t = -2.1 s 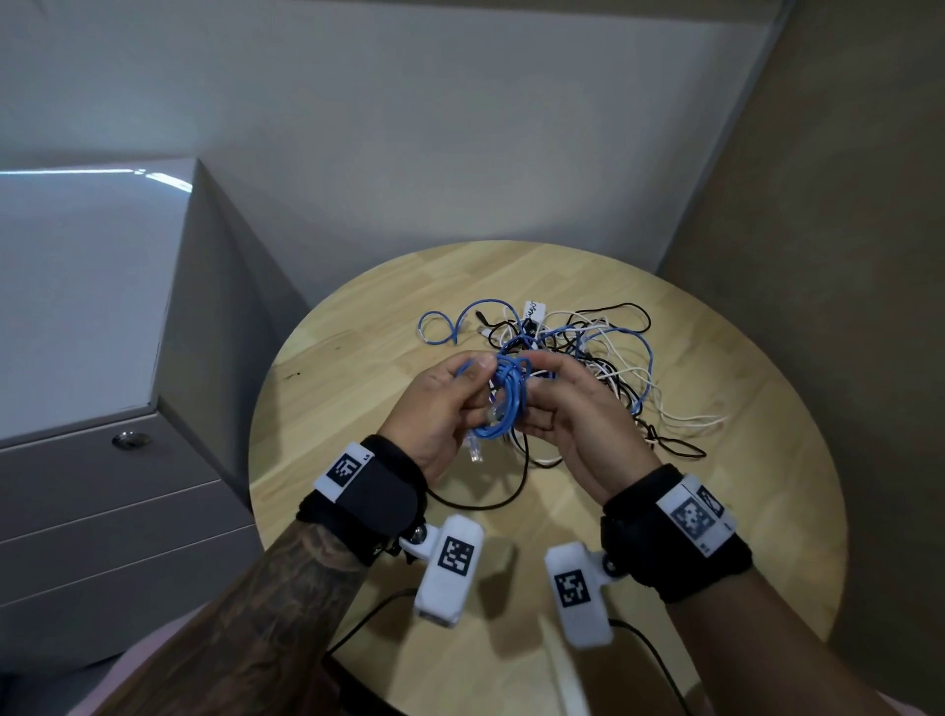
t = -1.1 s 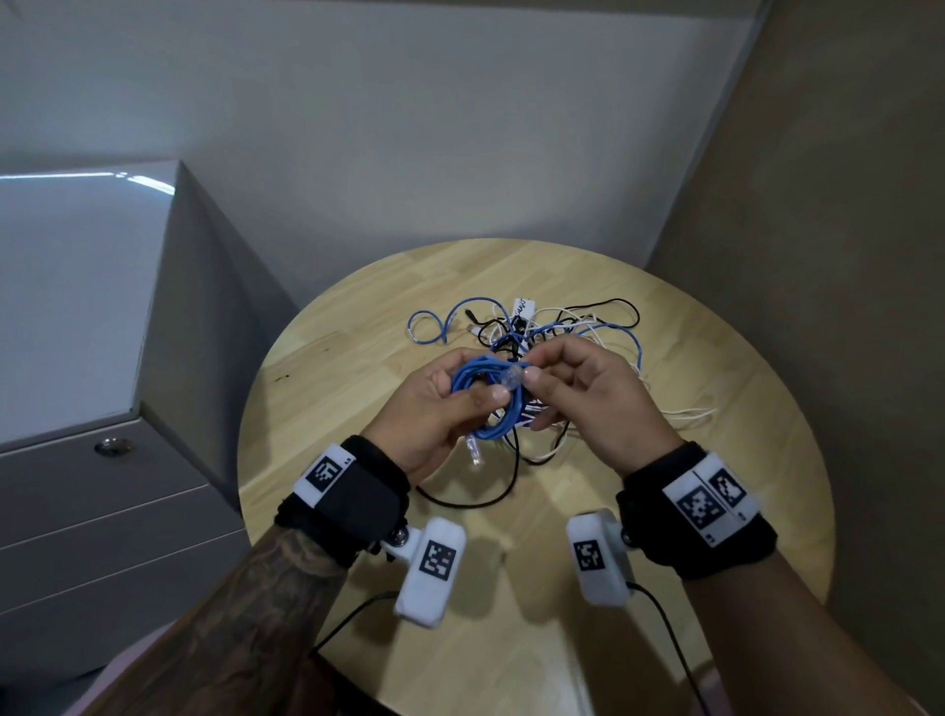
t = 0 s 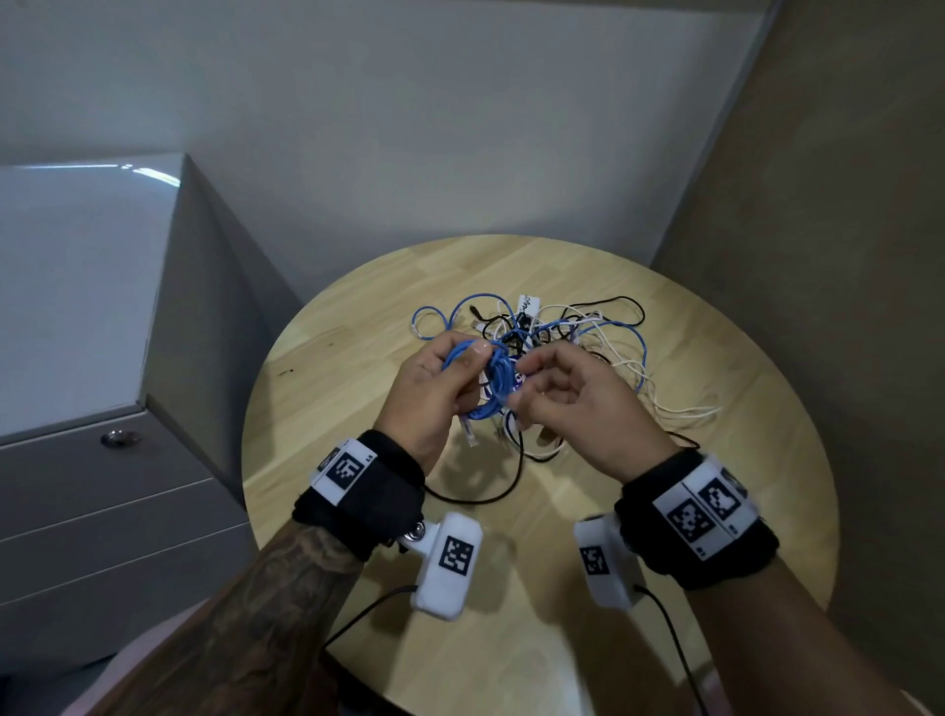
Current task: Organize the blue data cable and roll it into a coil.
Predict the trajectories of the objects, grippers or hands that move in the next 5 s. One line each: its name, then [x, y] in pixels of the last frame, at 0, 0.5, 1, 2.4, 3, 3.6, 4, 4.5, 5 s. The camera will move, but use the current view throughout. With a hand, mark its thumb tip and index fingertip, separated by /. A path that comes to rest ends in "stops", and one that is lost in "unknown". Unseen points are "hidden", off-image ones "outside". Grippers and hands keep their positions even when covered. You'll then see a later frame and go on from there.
blue data cable: [489, 379] [504, 388] [491, 390] [497, 389] [496, 379] [505, 388] [498, 391] [516, 410] [355, 381]
left hand: [482, 351]/[489, 358] [489, 350]/[487, 365] [490, 354]/[489, 370] [486, 358]/[496, 363] [490, 354]/[498, 356] [505, 364]/[507, 361] [513, 365]/[508, 370] [515, 392]/[524, 395] [351, 357]/[348, 363]
right hand: [508, 398]/[520, 372] [515, 367]/[521, 374] [525, 362]/[527, 370] [547, 361]/[541, 355] [482, 397]/[513, 331] [528, 356]/[526, 351] [532, 347]/[532, 334] [581, 331]/[567, 347] [582, 357]/[583, 353]

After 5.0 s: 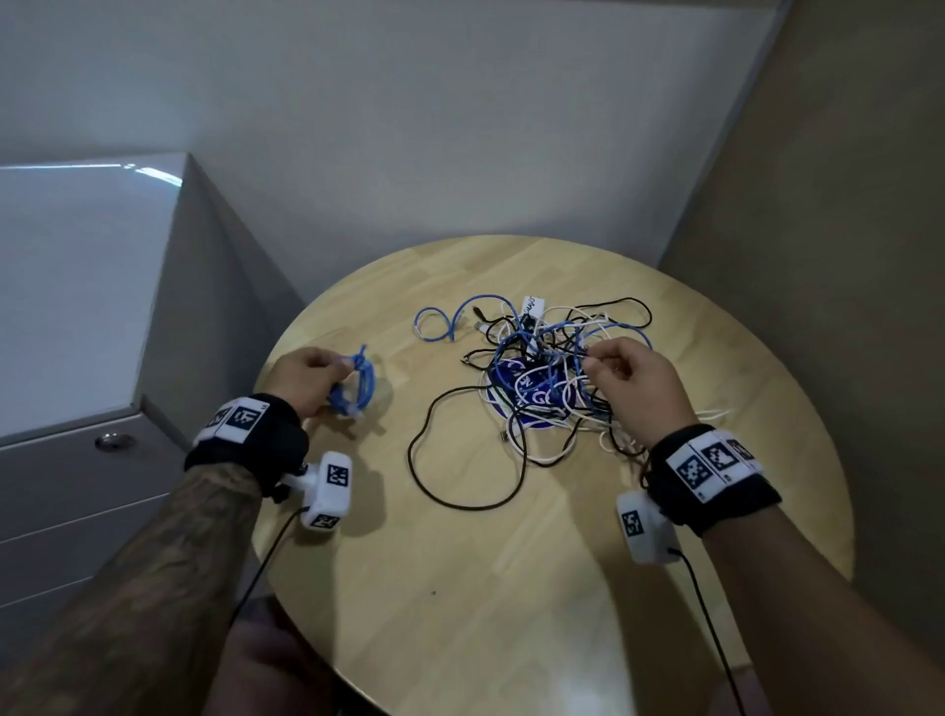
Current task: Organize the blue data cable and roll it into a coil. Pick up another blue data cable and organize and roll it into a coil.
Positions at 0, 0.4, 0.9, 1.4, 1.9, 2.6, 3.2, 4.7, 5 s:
blue data cable: [356, 384] [358, 401] [358, 411] stops
blue data cable: [520, 325] [520, 325] [598, 328] [609, 168] hidden [795, 95] [666, 37] hidden outside
tangle of black and white cables: [549, 384] [549, 384] [549, 384] [560, 386] [553, 395] [578, 390] [541, 401] [597, 451] [596, 428]
left hand: [352, 359]/[349, 365] [358, 364]/[334, 368] [565, 322]/[565, 313] [502, 93]/[518, 95] outside [576, 193]/[603, 208] outside [629, 328]/[641, 329] [588, 259]/[606, 261]
right hand: [588, 360]/[588, 356] [578, 354]/[602, 321] [584, 339]/[593, 329] [641, 420]/[648, 434] [593, 240]/[584, 273] [607, 197]/[607, 206] [612, 435]/[621, 373] [705, 87]/[677, 118] [655, 169]/[670, 145]

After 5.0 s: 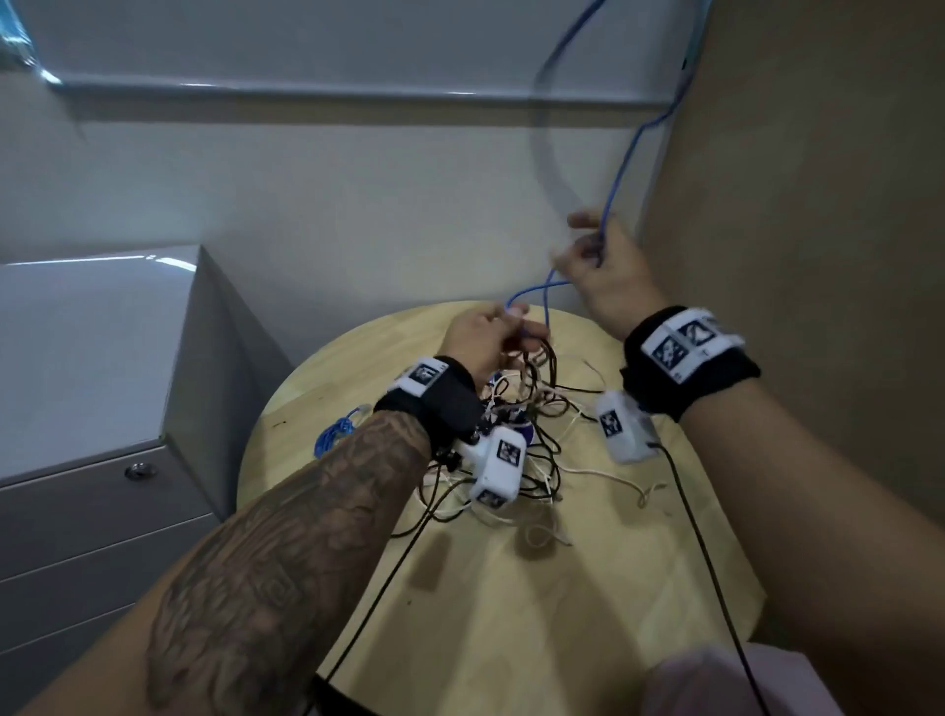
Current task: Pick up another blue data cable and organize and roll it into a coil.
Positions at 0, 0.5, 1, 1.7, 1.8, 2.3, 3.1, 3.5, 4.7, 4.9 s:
blue data cable: [605, 221] [495, 308] [464, 253] [482, 317] [479, 319] [520, 259] [471, 246] [456, 278] [408, 360] [411, 365]
tangle of black and white cables: [529, 435] [516, 437] [501, 450] [507, 451] [508, 452] [515, 453] [512, 453] [510, 446] [524, 431] [519, 439]
left hand: [517, 311]/[530, 312] [476, 265]/[493, 262] [466, 150]/[486, 141] [475, 267]/[495, 273] [473, 269]/[492, 276] [533, 322]/[530, 334] [529, 337]/[525, 359] [481, 275]/[488, 302] [447, 376]/[434, 395] [458, 415]/[468, 388]
right hand: [554, 248]/[563, 231] [544, 396]/[535, 391] [563, 435]/[551, 426] [536, 453]/[517, 432] [526, 441]/[518, 438] [524, 243]/[517, 257] [537, 221]/[518, 251] [520, 382]/[507, 415] [499, 466]/[499, 471] [535, 376]/[518, 386]

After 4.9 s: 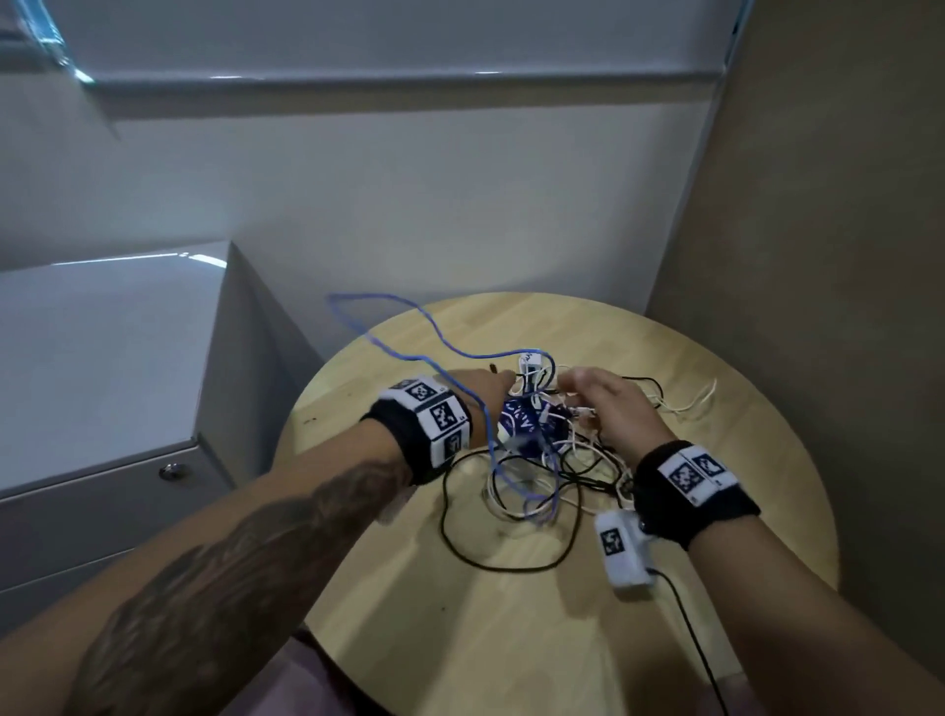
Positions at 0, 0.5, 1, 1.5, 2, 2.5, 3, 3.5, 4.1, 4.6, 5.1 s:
blue data cable: [443, 362] [631, 359] [482, 422] [505, 446] [509, 459] [468, 440] [522, 449] [540, 413] [518, 424] [541, 458] [498, 443]
tangle of black and white cables: [561, 443] [546, 410] stops
left hand: [493, 414]/[503, 385] [499, 406]/[514, 379] [465, 417]/[461, 378] [514, 404]/[527, 396] [478, 390]/[492, 396] [423, 357]/[437, 350] [483, 395]/[499, 395] [507, 418]/[520, 433] [469, 398]/[485, 392] [476, 386]/[495, 389] [454, 380]/[470, 379]
right hand: [574, 373]/[556, 384] [608, 362]/[587, 367] [481, 434]/[477, 415] [516, 419]/[507, 418] [520, 406]/[506, 397] [482, 458]/[492, 476] [543, 388]/[523, 395] [593, 366]/[585, 381] [522, 416]/[520, 433] [530, 417]/[518, 424] [487, 446]/[503, 469]

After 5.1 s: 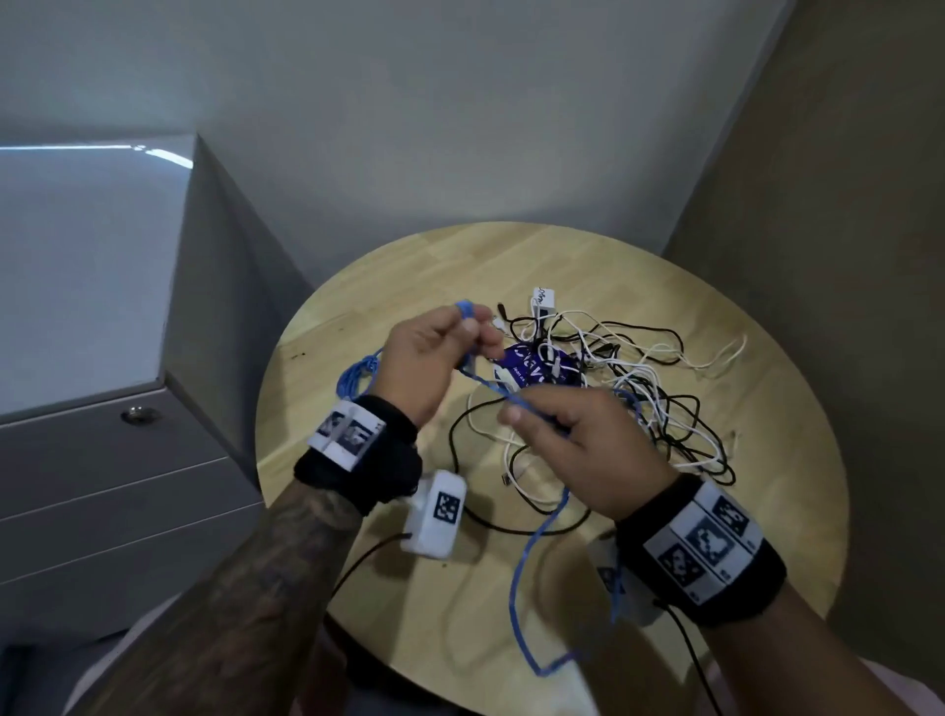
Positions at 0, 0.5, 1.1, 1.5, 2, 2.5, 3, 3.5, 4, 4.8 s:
blue data cable: [517, 402] [541, 369] [600, 419] [553, 364] [469, 314] [432, 298] [399, 320] [578, 388] [425, 315] [498, 369]
left hand: [468, 325]/[486, 324] [498, 322]/[492, 358] [540, 388]/[554, 395] [505, 366]/[491, 397] [383, 285]/[367, 311] [338, 280]/[335, 280] [350, 263]/[371, 262] [564, 388]/[569, 429] [386, 282]/[406, 275] [479, 324]/[481, 361]
right hand: [508, 407]/[522, 432] [556, 376]/[546, 376] [546, 387]/[562, 415] [627, 331]/[606, 369] [611, 350]/[649, 408] [614, 345]/[612, 370] [523, 437]/[543, 454] [651, 300]/[646, 305] [516, 414]/[501, 417] [533, 380]/[511, 361]

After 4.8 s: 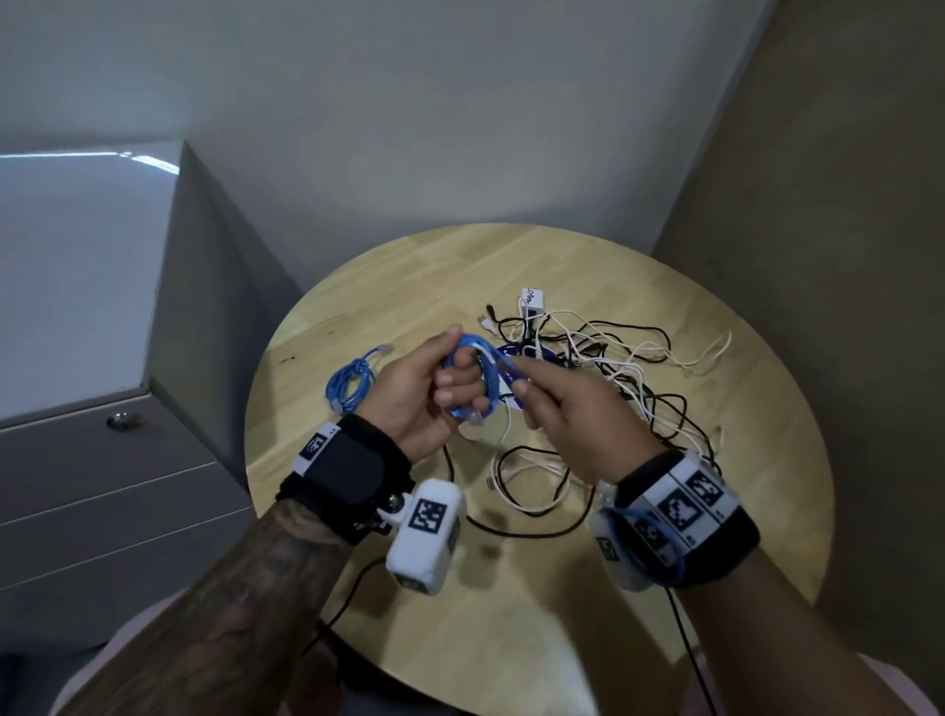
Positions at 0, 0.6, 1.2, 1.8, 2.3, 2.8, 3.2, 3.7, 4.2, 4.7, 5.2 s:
blue data cable: [481, 369] [369, 332] [474, 366] [457, 366] [494, 395] [502, 398] [501, 395] [432, 363] [471, 386] [478, 392] [480, 394]
left hand: [461, 325]/[463, 361] [350, 300]/[359, 300] [459, 324]/[460, 369] [440, 321]/[426, 361] [489, 350]/[476, 395] [493, 351]/[494, 399] [493, 344]/[491, 392] [411, 322]/[399, 348] [457, 345]/[440, 374] [467, 348]/[449, 386] [467, 346]/[453, 386]
right hand: [516, 380]/[495, 361] [461, 451]/[453, 452] [539, 371]/[537, 380] [504, 413]/[493, 405] [498, 408]/[491, 408] [515, 408]/[514, 408] [513, 405]/[520, 410] [533, 392]/[528, 393] [550, 367]/[541, 354] [535, 371]/[530, 360] [509, 381]/[498, 369]

